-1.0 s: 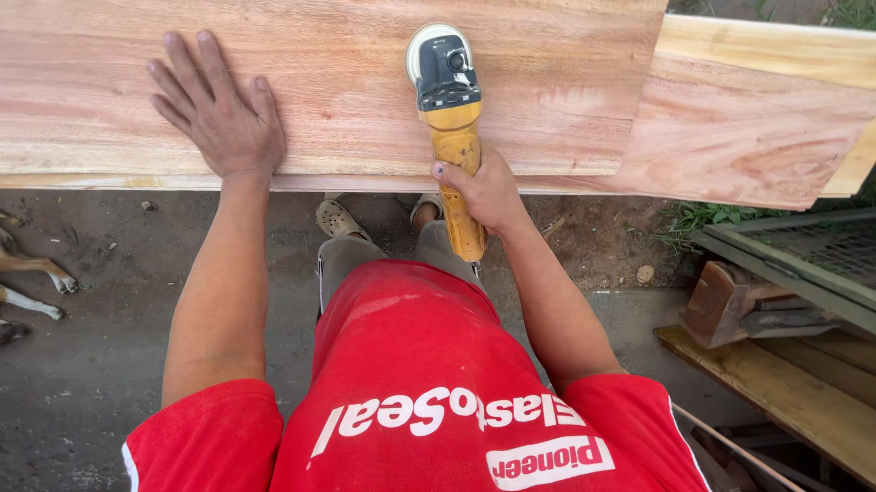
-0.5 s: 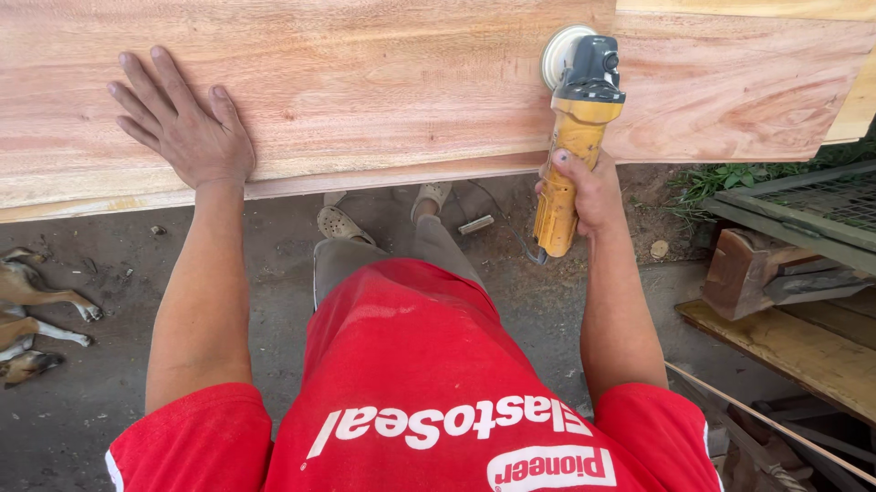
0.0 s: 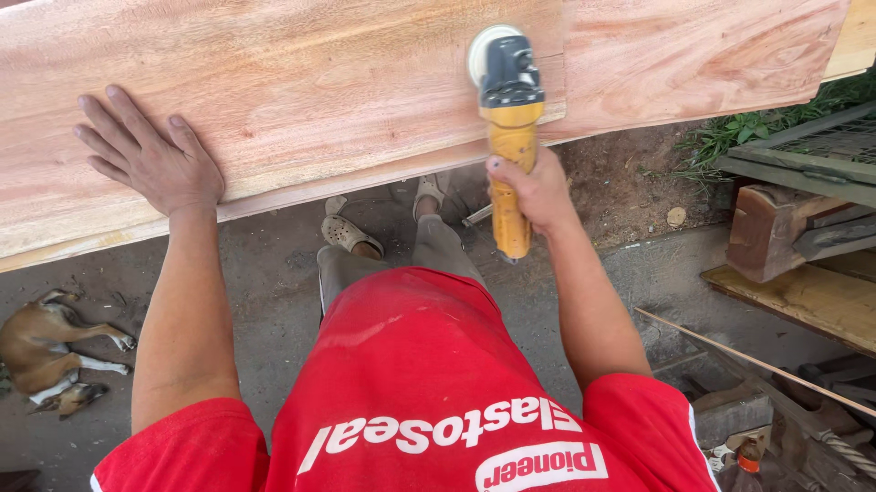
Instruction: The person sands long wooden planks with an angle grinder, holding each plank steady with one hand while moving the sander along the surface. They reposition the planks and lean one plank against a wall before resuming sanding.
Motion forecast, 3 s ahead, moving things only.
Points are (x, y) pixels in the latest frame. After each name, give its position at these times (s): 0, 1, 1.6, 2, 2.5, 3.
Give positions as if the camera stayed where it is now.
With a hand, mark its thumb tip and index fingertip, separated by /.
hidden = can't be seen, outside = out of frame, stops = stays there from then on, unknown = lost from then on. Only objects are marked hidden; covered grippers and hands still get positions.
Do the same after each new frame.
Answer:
yellow angle grinder with sanding disc: (511, 131) (485, 169) (424, 203) (520, 181) (498, 179) (510, 159)
left hand: (176, 114)/(113, 90) (174, 108)/(116, 83) (185, 133)/(176, 113) (170, 129)/(134, 95) (159, 126)/(115, 86) (158, 123)/(108, 86)
right hand: (492, 164)/(494, 158) (471, 199)/(471, 189) (410, 229)/(417, 219) (504, 203)/(506, 194) (480, 209)/(483, 196) (492, 185)/(492, 176)

